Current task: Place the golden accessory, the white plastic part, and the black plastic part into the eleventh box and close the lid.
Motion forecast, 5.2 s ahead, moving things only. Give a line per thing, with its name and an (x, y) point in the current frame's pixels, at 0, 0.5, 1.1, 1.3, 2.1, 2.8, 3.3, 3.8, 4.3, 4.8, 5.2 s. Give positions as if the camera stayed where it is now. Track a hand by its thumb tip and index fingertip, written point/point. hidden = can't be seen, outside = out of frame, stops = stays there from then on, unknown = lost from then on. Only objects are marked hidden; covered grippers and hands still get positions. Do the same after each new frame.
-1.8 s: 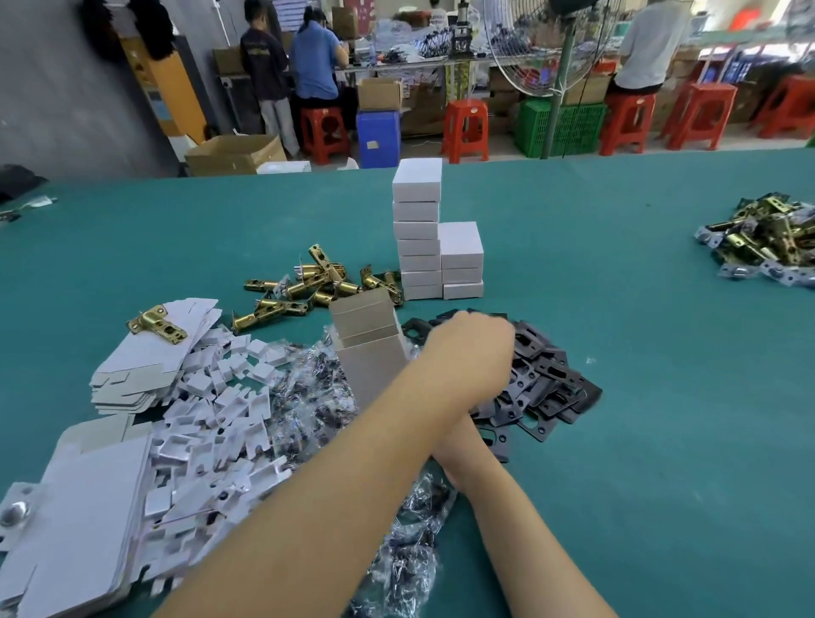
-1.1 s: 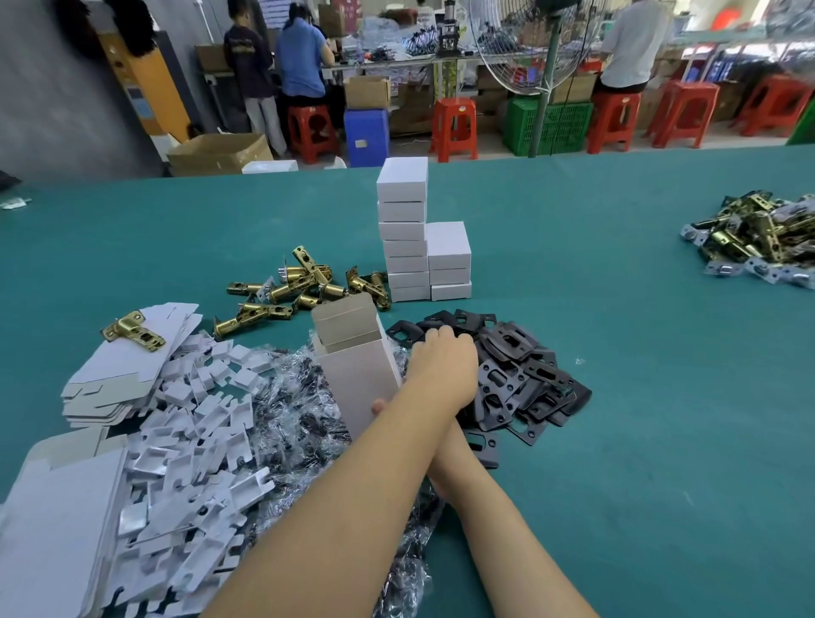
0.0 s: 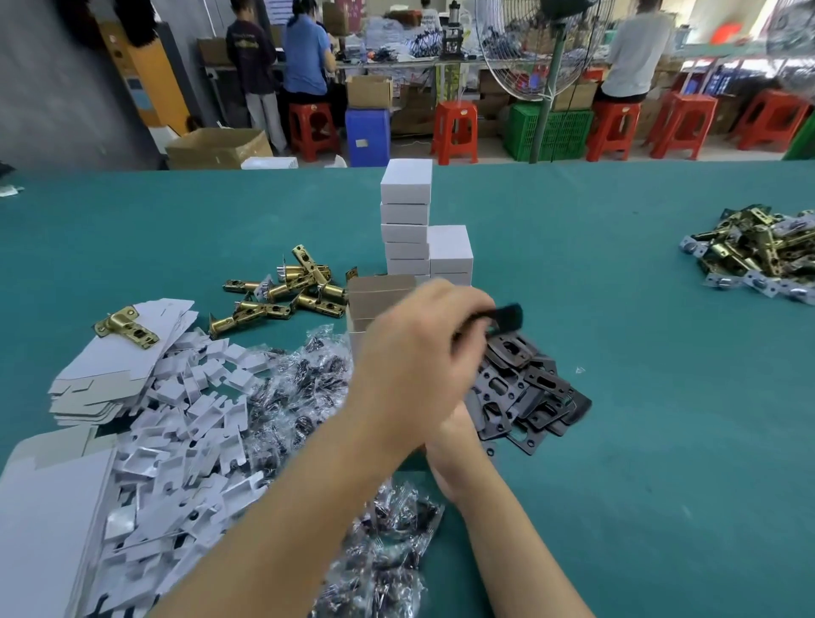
small white cardboard box: (371, 316) (378, 371) (391, 372) (391, 371) (408, 357) (413, 355) (409, 357) (399, 360) (388, 371) (389, 369) (397, 364)
black strike plate: (499, 319) (370, 313) hidden hidden hidden hidden hidden hidden hidden hidden hidden
small clear bag of screws: hidden hidden hidden hidden hidden hidden hidden (333, 385) (385, 326) hidden hidden
left hand: (475, 319)/(488, 306) (348, 294)/(359, 292) (401, 343)/(400, 362) (403, 337)/(408, 341) (366, 469)/(354, 464) (326, 396)/(321, 374) (343, 400)/(343, 403) (329, 376)/(334, 372) (385, 316)/(381, 311) (395, 316)/(391, 322) (359, 306)/(367, 288)
right hand: (393, 403)/(388, 389) (383, 399)/(381, 377) (386, 398)/(383, 376) (386, 395)/(384, 376) (406, 382)/(405, 370) (409, 379)/(409, 366) (405, 383)/(405, 370) (398, 387)/(400, 371) (389, 396)/(389, 374) (390, 396)/(392, 371) (393, 388)/(394, 369)

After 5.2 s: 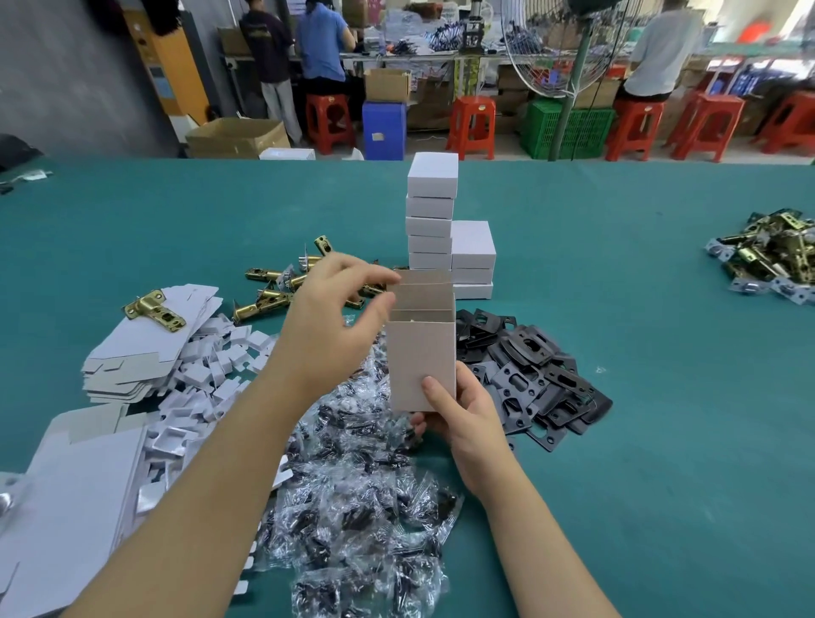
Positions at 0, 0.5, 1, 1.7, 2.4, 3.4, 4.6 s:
small white cardboard box: (422, 356) (414, 367) (417, 378) (416, 383) (418, 392) (421, 398) (443, 310)
left hand: (389, 296)/(398, 278) (391, 372)/(400, 346) (398, 377)/(412, 346) (400, 341)/(416, 323) (419, 370)/(426, 333) (419, 361)/(441, 347) (396, 356)/(424, 304)
right hand: (418, 378)/(418, 360) (434, 377)/(460, 333) (441, 380)/(442, 343) (440, 380)/(436, 349) (453, 381)/(458, 338) (454, 373)/(449, 362) (470, 326)/(462, 315)

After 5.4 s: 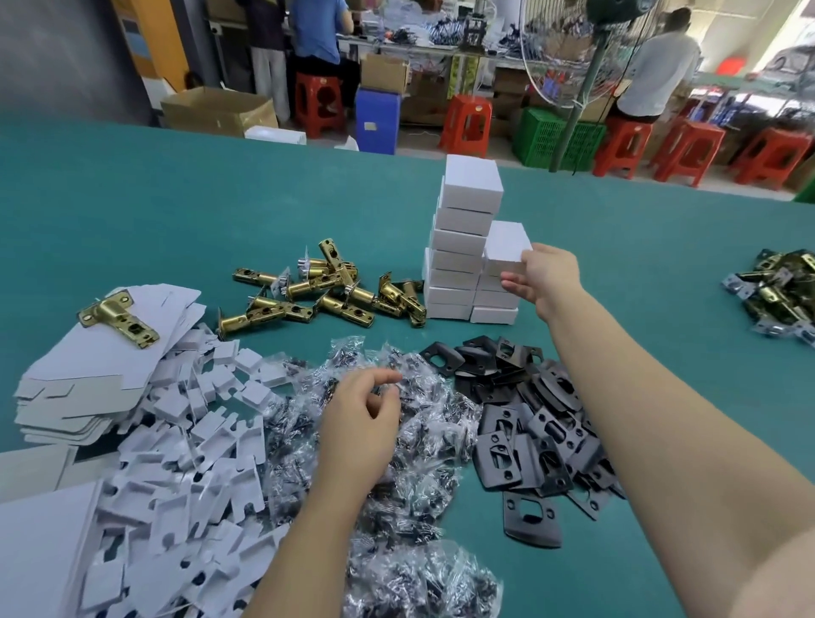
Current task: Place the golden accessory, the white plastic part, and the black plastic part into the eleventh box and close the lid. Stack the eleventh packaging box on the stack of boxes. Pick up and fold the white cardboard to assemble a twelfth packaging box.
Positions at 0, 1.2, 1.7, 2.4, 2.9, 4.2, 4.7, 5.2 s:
small white cardboard box: (507, 247) (530, 263) stops
white folding cardboard box: (41, 542) (41, 542) (41, 542) outside (367, 470) (488, 558) (481, 534) (496, 539)
left hand: (391, 387)/(401, 374) (270, 380)/(282, 375) (57, 531)/(62, 504) (63, 528)/(89, 486) (392, 523)/(408, 443) (516, 504)/(455, 459) (513, 499)/(459, 442) (512, 503)/(450, 471)
right hand: (526, 262)/(528, 249) (436, 526)/(435, 505) (450, 522)/(445, 518) (461, 517)/(449, 516) (485, 499)/(451, 449) (502, 485)/(481, 460) (525, 494)/(477, 500) (506, 524)/(428, 427)

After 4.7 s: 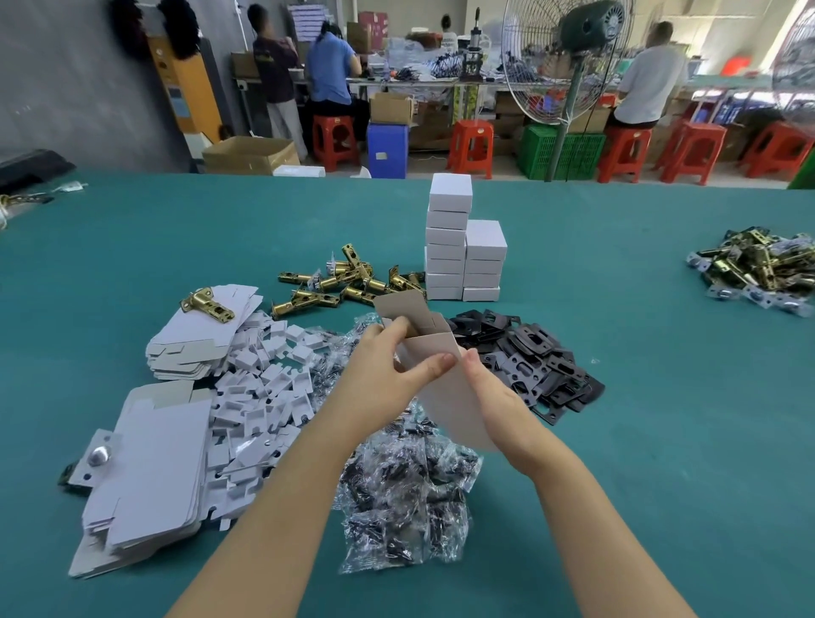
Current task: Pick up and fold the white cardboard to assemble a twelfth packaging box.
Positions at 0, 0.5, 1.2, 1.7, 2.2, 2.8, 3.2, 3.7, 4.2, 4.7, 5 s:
white folding cardboard box: (443, 380) (455, 388) (448, 382) (444, 393) (441, 409) (449, 431) (451, 420) (456, 429) (454, 433) (459, 438) (464, 440)
left hand: (456, 352)/(433, 340) (460, 361)/(429, 360) (424, 363)/(429, 340) (429, 380)/(420, 342) (417, 364)/(419, 328) (418, 371)/(408, 341) (410, 364)/(414, 345) (420, 349)/(434, 344) (406, 351)/(427, 355) (409, 357)/(428, 357) (412, 358)/(432, 361)
right hand: (463, 350)/(438, 357) (447, 353)/(419, 344) (456, 358)/(455, 353) (458, 363)/(470, 307) (452, 384)/(451, 347) (457, 377)/(467, 339) (462, 376)/(454, 346) (454, 388)/(440, 364) (454, 392)/(438, 369) stops

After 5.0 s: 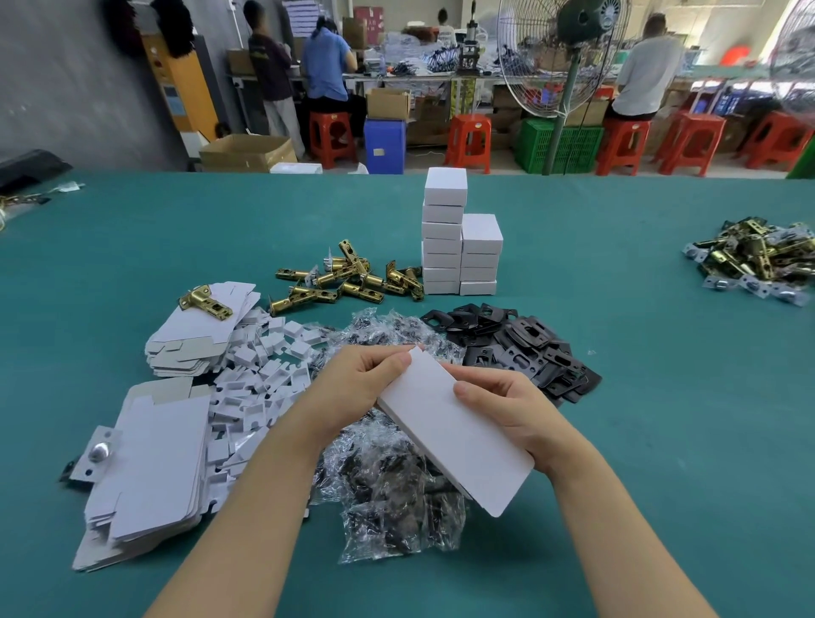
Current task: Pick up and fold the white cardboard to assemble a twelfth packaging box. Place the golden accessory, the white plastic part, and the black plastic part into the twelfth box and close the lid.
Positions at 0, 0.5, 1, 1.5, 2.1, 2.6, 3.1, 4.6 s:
white folding cardboard box: (453, 427) (461, 435) (459, 437) (469, 428) (449, 356) (461, 360) (458, 364) (454, 373)
golden door latch: (290, 302) (290, 302) (290, 302) (290, 302) (290, 302) (290, 302) hidden (452, 326)
left hand: (407, 351)/(427, 354) (399, 387)/(444, 346) (406, 369)/(441, 344) (424, 361)/(440, 343) (432, 390)/(431, 360) (385, 334)/(388, 330) (298, 307)/(307, 288) (462, 311)/(446, 304)
right hand: (452, 384)/(435, 365) (459, 384)/(439, 367) (455, 388)/(437, 372) (457, 382)/(444, 370) (481, 377)/(452, 357) (466, 386)/(470, 361) (464, 393)/(468, 365) (463, 392)/(469, 357)

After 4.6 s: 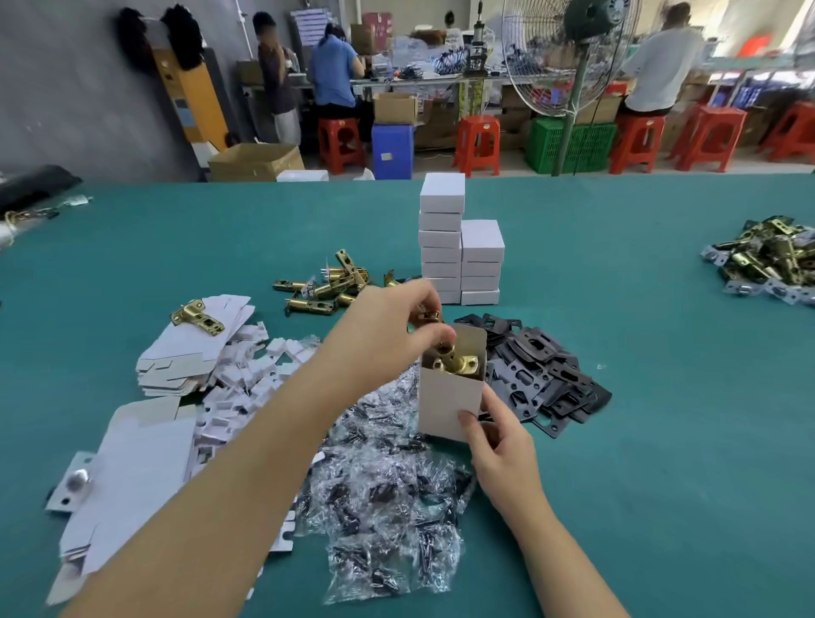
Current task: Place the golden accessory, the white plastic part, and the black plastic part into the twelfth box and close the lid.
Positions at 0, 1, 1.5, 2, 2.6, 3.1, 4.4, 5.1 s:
white folding cardboard box: (451, 392) (450, 388) (443, 391) (444, 390) (449, 393) (454, 398) (431, 390) (423, 394)
white plastic clip: hidden hidden hidden (304, 320) (439, 345) hidden hidden hidden
left hand: (454, 330)/(437, 322) (291, 345)/(310, 334) (288, 375)/(291, 360) (307, 323)/(306, 309) (392, 344)/(433, 325) (450, 347)/(460, 359) (514, 390)/(521, 383) (545, 408)/(552, 398)
right hand: (461, 413)/(467, 376) (470, 414)/(484, 377) (464, 417)/(473, 382) (464, 415)/(473, 382) (463, 412)/(472, 381) (466, 408)/(474, 379) (460, 441)/(460, 435) (457, 457)/(453, 448)

